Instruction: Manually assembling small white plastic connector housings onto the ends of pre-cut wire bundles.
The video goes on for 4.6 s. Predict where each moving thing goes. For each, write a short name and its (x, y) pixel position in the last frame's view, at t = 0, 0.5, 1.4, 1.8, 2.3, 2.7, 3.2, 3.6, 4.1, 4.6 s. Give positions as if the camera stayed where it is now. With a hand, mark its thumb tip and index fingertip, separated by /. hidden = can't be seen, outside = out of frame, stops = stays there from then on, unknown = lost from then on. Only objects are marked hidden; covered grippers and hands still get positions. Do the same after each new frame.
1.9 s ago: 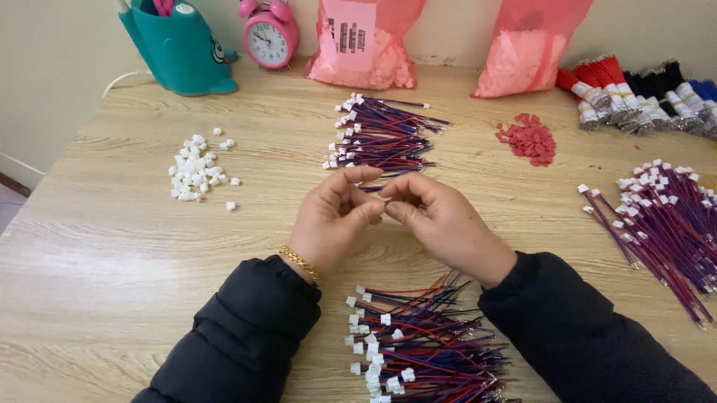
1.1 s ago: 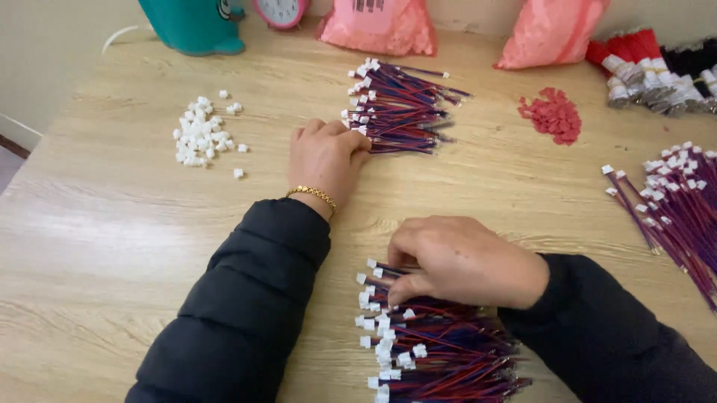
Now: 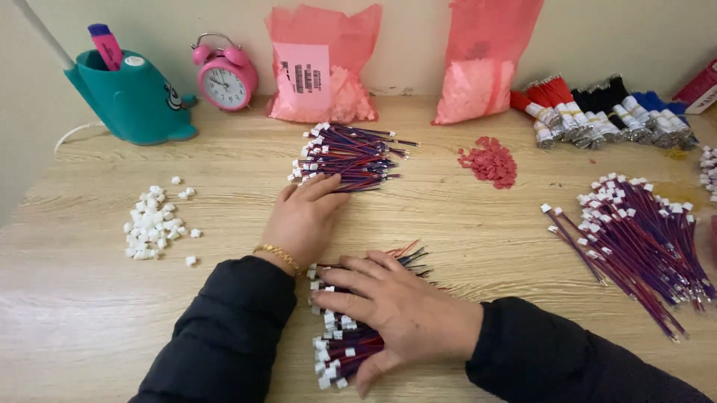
wire bundle with white connector: hidden hidden hidden hidden hidden (362, 272) (361, 260) (369, 233) (366, 215) (374, 228)
left hand: (336, 211)/(348, 198) (363, 284)/(371, 271) (331, 257)/(341, 243) (327, 258)/(333, 249) (322, 265)/(335, 261) (311, 272)/(332, 261) (320, 255)/(329, 250) (322, 243)/(333, 234) (327, 220)/(333, 213) (331, 226)/(333, 212)
right hand: (356, 393)/(316, 298) (488, 165)/(475, 163) (466, 168)/(462, 164) (455, 186)/(463, 184) (471, 164)/(468, 168) (455, 177)/(459, 176) (451, 173)/(458, 181) (421, 170)/(419, 160) (347, 227)/(346, 220) (342, 234)/(334, 227)

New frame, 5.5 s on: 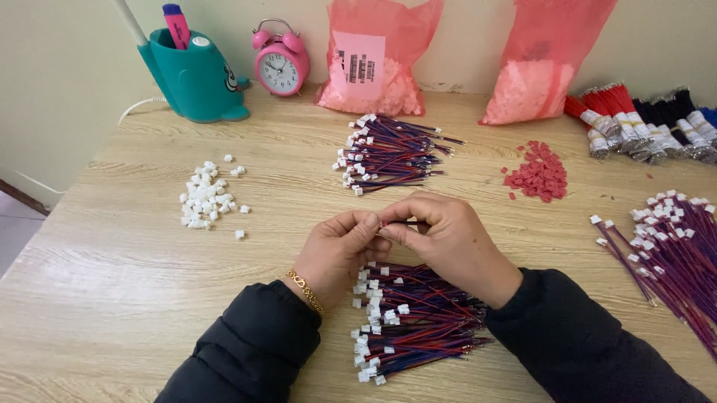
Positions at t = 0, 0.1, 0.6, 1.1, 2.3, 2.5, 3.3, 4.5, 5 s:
wire bundle with white connector: (418, 223) (419, 223) (413, 220) (416, 221) (417, 223) (417, 223) (419, 217) (394, 199) (388, 200)
left hand: (375, 216)/(382, 227) (374, 216)/(381, 225) (374, 214)/(382, 223) (375, 214)/(384, 224) (374, 217)/(381, 227) (372, 217)/(380, 228) (377, 216)/(383, 220) (372, 216)/(377, 200) (373, 223)/(389, 217)
right hand: (383, 226)/(378, 218) (385, 226)/(377, 218) (384, 225)/(381, 217) (384, 227)/(382, 218) (385, 225)/(377, 218) (385, 221)/(377, 213) (385, 217)/(379, 211) (398, 267)/(408, 268) (396, 278)/(410, 274)

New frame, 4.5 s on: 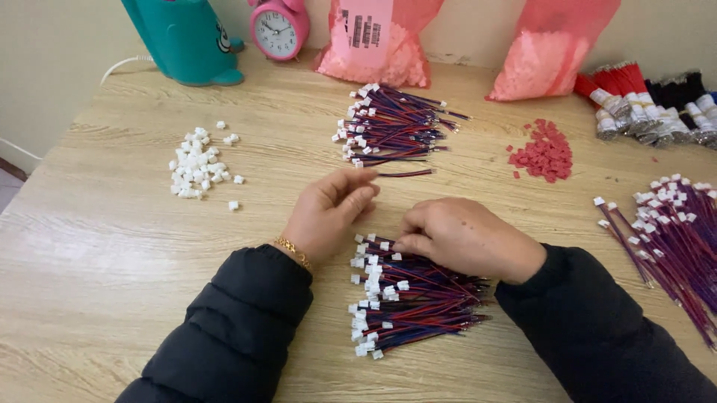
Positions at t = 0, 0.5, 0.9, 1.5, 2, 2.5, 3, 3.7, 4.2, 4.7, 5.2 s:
wire bundle with white connector: hidden (398, 247) (399, 228) (409, 194) (410, 200) (413, 193) (405, 190) (409, 194) (410, 198) (414, 204) (413, 204)
small red plastic clip: hidden hidden hidden hidden hidden hidden (393, 189) (382, 195) (381, 199) stops
left hand: (372, 191)/(378, 174) (374, 198)/(390, 193) (379, 199)/(392, 197) (366, 198)/(370, 186) (369, 197)/(373, 187) (367, 195)/(374, 182) (372, 197)/(376, 185) (372, 196)/(369, 178) (374, 200)/(371, 179) (376, 204)/(375, 182) (374, 201)/(372, 174)
right hand: (399, 243)/(408, 245) (396, 255)/(410, 251) (406, 229)/(414, 232) (486, 194)/(481, 180) (507, 172)/(514, 182) (465, 158)/(459, 151) (395, 201)/(388, 186) (378, 200)/(383, 194) (385, 203)/(378, 196) (381, 207)/(377, 201) (381, 205)/(381, 201)

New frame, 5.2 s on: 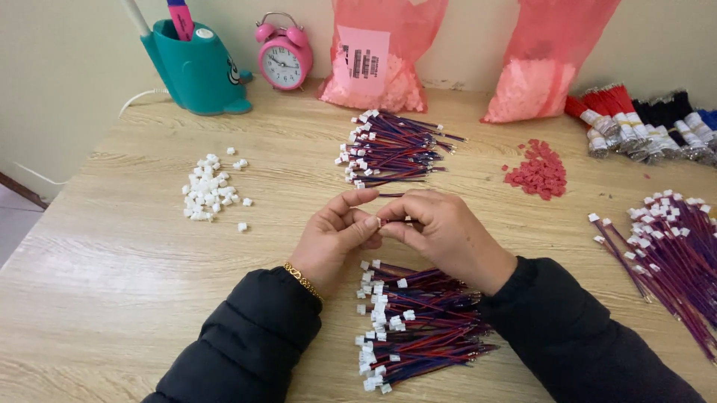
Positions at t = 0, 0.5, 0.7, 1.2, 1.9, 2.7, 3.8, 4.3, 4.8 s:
right hand: (382, 224)/(382, 221) (388, 217)/(377, 214) (385, 220)/(378, 216) (383, 228)/(380, 226) (383, 226)/(380, 221) (381, 230)/(381, 224) (379, 224)/(378, 217) (380, 226)/(376, 217) (385, 219)/(381, 205)

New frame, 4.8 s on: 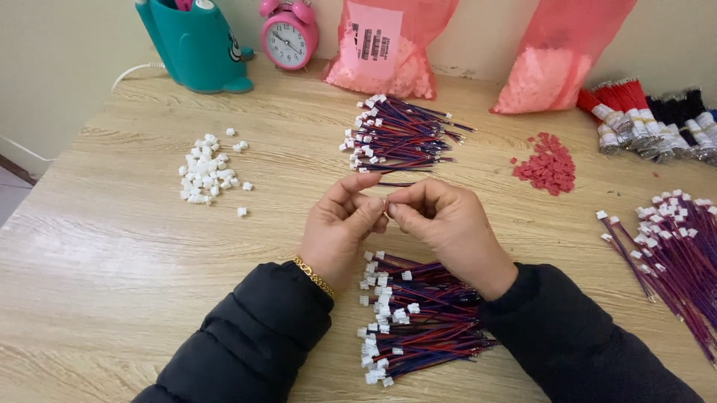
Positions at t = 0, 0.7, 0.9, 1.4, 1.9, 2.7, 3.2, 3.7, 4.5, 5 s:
wire bundle with white connector: (419, 207) (420, 202) (399, 186) (396, 179) (402, 181) (402, 181) (402, 181) hidden hidden hidden
wire bundle with white connector: hidden hidden hidden (398, 258) (404, 210) (408, 194) (413, 199) (403, 204) (407, 195) (414, 202)
left hand: (378, 200)/(376, 177) (373, 195)/(378, 184) (360, 184)/(364, 174) (361, 187)/(356, 157) (387, 206)/(387, 180) (365, 195)/(368, 188) (365, 193)/(372, 186) (369, 194)/(373, 187) (374, 194)/(376, 188) (382, 200)/(380, 187)
right hand: (392, 210)/(389, 194) (397, 204)/(390, 193) (393, 192)/(394, 189) (400, 261)/(411, 260) (406, 217)/(409, 212) (511, 157)/(509, 168) (516, 124)/(513, 124) (404, 209)/(390, 194) (390, 198)/(390, 193) (379, 210)/(388, 205)

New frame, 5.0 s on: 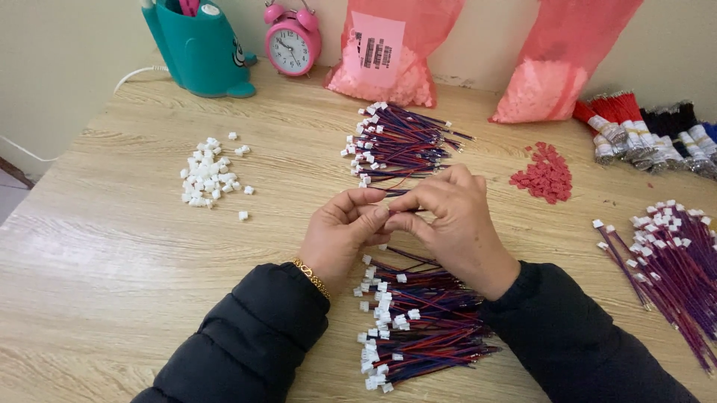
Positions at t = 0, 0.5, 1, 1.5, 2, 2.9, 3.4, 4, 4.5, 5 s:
wire bundle with white connector: (416, 256) (416, 256) (416, 256) (416, 256) (416, 256) (416, 256) (416, 256) (416, 256) (416, 256) (399, 243)
left hand: (384, 208)/(382, 195) (382, 211)/(381, 195) (382, 211)/(380, 193) (387, 216)/(384, 193) (394, 222)/(391, 195) (399, 221)/(396, 191) (391, 218)/(392, 194) (389, 214)/(387, 192) (380, 205)/(377, 188) (383, 215)/(388, 194)
right hand: (383, 218)/(392, 214) (384, 221)/(391, 209) (392, 212)/(387, 210) (395, 214)/(389, 208) (394, 221)/(389, 216) (395, 217)/(396, 213) (392, 213)/(390, 210) (397, 217)/(390, 211) (398, 205)/(392, 199) (404, 247)/(412, 245)

